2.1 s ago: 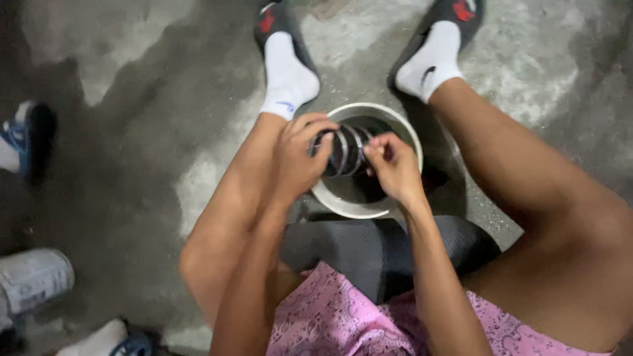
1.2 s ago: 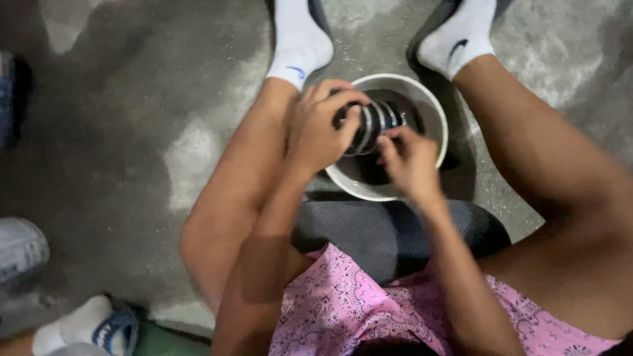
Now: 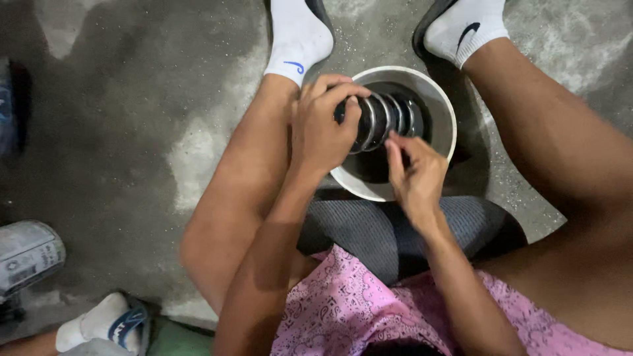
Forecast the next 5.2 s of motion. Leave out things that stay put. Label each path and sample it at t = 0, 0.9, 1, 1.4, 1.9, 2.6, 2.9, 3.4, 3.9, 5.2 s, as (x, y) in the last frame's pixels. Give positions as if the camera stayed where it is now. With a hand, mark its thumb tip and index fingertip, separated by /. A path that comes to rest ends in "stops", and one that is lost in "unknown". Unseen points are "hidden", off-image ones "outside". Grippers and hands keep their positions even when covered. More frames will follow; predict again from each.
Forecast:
black metal coil spring: (376, 122) (370, 118) (369, 119) (364, 121) (365, 119) (358, 126) (350, 126) (347, 124) (343, 128) (403, 116)
left hand: (353, 101)/(363, 95) (347, 94)/(355, 92) (346, 98)/(354, 93) (339, 99)/(350, 94) (335, 96)/(347, 93) (323, 94)/(334, 92) (316, 98)/(327, 93) (312, 93)/(319, 92) (307, 99)/(315, 97) (405, 66)/(398, 64)
right hand: (392, 135)/(392, 127) (387, 133)/(387, 129) (386, 137)/(386, 130) (382, 130)/(381, 124) (381, 135)/(379, 126) (371, 138)/(369, 122) (365, 137)/(365, 125) (359, 136)/(356, 115) (354, 148)/(357, 130) (419, 159)/(414, 151)

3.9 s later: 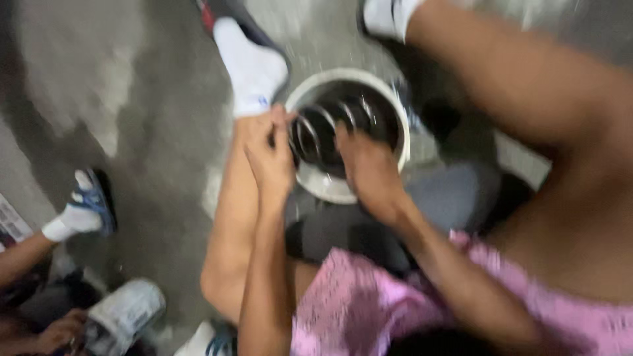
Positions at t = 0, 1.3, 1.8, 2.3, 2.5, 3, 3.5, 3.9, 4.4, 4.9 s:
black metal coil spring: (323, 132) (369, 102) (356, 94) (342, 108) (343, 110) (330, 122) (323, 123) (333, 132) (332, 137) (331, 136)
small worn dark sandpaper scrap: hidden hidden hidden hidden (386, 147) (380, 149) (366, 152) (374, 141) (385, 126) (398, 108)
left hand: (280, 120)/(288, 115) (348, 58)/(344, 58) (335, 67)/(326, 68) (322, 81)/(313, 83) (320, 83)/(312, 82) (319, 108)/(309, 100) (309, 101)/(295, 97) (311, 96)/(315, 106) (301, 86)/(311, 102) (285, 87)/(302, 110)
right hand: (340, 146)/(338, 129) (412, 132)/(406, 126) (371, 112)/(381, 108) (369, 106)/(373, 109) (388, 149)/(390, 140) (375, 161)/(385, 152) (370, 161)/(369, 151) (392, 105)/(387, 99) (404, 145)/(398, 137) (402, 121)/(392, 109)

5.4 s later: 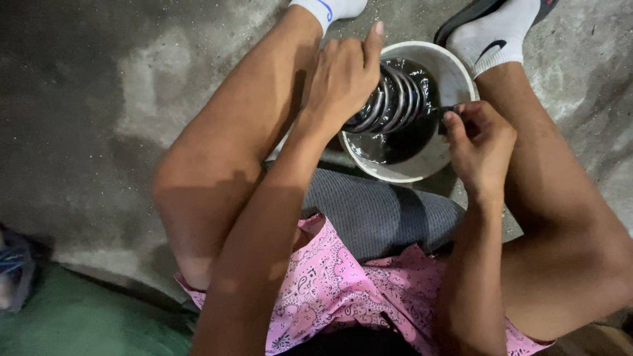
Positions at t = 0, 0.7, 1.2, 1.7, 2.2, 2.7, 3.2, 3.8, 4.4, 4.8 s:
small worn dark sandpaper scrap: (447, 116) (423, 120) hidden hidden hidden hidden hidden (452, 105) (457, 112) (436, 93)
left hand: (378, 48)/(365, 43) (382, 31)/(362, 65) (387, 40)/(370, 47) (376, 37)/(360, 47) (379, 26)/(362, 62) (373, 43)/(372, 17) (384, 17)/(365, 63) (386, 25)/(376, 27) (377, 8)/(358, 65) (380, 6)/(362, 57)
right hand: (448, 114)/(452, 113) (412, 101)/(425, 111) (406, 128)/(419, 131) (389, 150)/(389, 144) (416, 84)/(428, 89) (420, 97)/(430, 99) (419, 104)/(430, 105) (457, 107)/(457, 94) (457, 110)/(469, 103) (433, 100)/(440, 94)

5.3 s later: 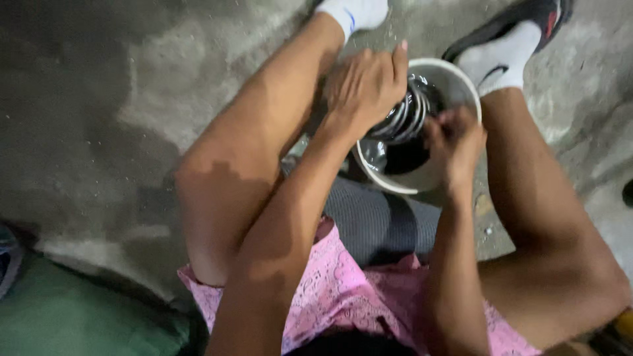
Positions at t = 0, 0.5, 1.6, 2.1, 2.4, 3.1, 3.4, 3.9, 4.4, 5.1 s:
left hand: (402, 47)/(381, 82) (398, 54)/(381, 82) (401, 50)/(384, 82) (403, 47)/(386, 79) (403, 55)/(388, 62) (403, 48)/(381, 82) stops
right hand: (428, 119)/(441, 126) (427, 117)/(442, 125) (427, 113)/(442, 118) (426, 110)/(441, 117) (425, 113)/(439, 118) (423, 105)/(426, 121) (423, 107)/(424, 119) (422, 107)/(425, 116) (433, 98)/(425, 119) (394, 166)/(400, 166)

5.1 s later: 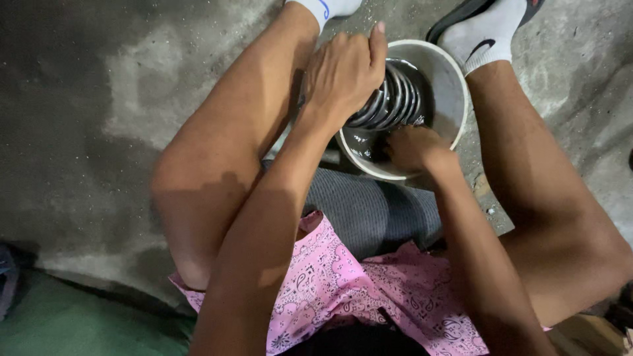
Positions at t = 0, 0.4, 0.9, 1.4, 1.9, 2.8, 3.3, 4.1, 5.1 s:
black metal coil spring: (387, 100) (389, 100) (382, 103) (355, 94) (384, 98) (382, 96) (370, 91) (370, 91) (398, 97)
dark rectangular sandpaper piece: hidden hidden hidden hidden hidden hidden (464, 148) (459, 110) (445, 97)
left hand: (382, 29)/(362, 69) (385, 29)/(365, 65) (386, 32)/(364, 69) (431, 120)/(426, 89) (390, 93)/(390, 86) (407, 103)/(401, 95) (428, 159)/(440, 148) (453, 138)/(441, 112) (421, 71)/(406, 57)
right hand: (389, 154)/(396, 154) (401, 152)/(405, 146) (435, 126)/(439, 126) (415, 126)/(423, 123) (424, 169)/(425, 166) (425, 168)/(424, 161) (481, 136)/(467, 129) (463, 108)/(464, 94) (444, 102)/(444, 102)

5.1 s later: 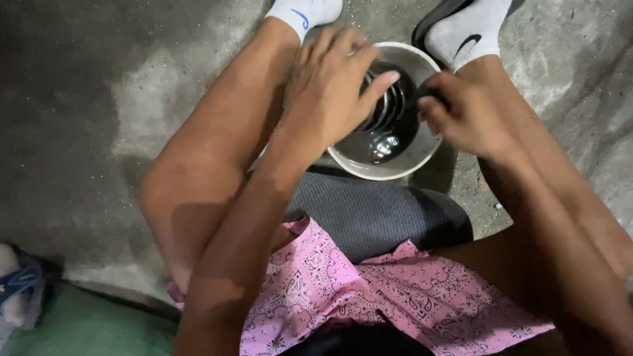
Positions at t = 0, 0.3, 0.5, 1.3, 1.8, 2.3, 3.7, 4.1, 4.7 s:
dark rectangular sandpaper piece: (427, 97) (410, 94) (411, 105) (421, 95) (423, 105) (422, 117) (422, 104) (421, 106) (417, 102)
left hand: (391, 75)/(376, 63) (373, 73)/(365, 71) (375, 70)/(370, 70) (392, 81)/(380, 78) (383, 78)/(376, 78) (383, 81)/(375, 81) (378, 77)/(372, 77) (375, 77)/(370, 76) (373, 79)/(369, 77)
right hand: (426, 102)/(428, 102) (398, 98)/(408, 86) (400, 111)/(411, 98) (407, 89)/(422, 93) (407, 104)/(423, 109) (406, 106)/(422, 110) (406, 94)/(415, 107) (404, 95)/(415, 106) (401, 98)/(412, 110)

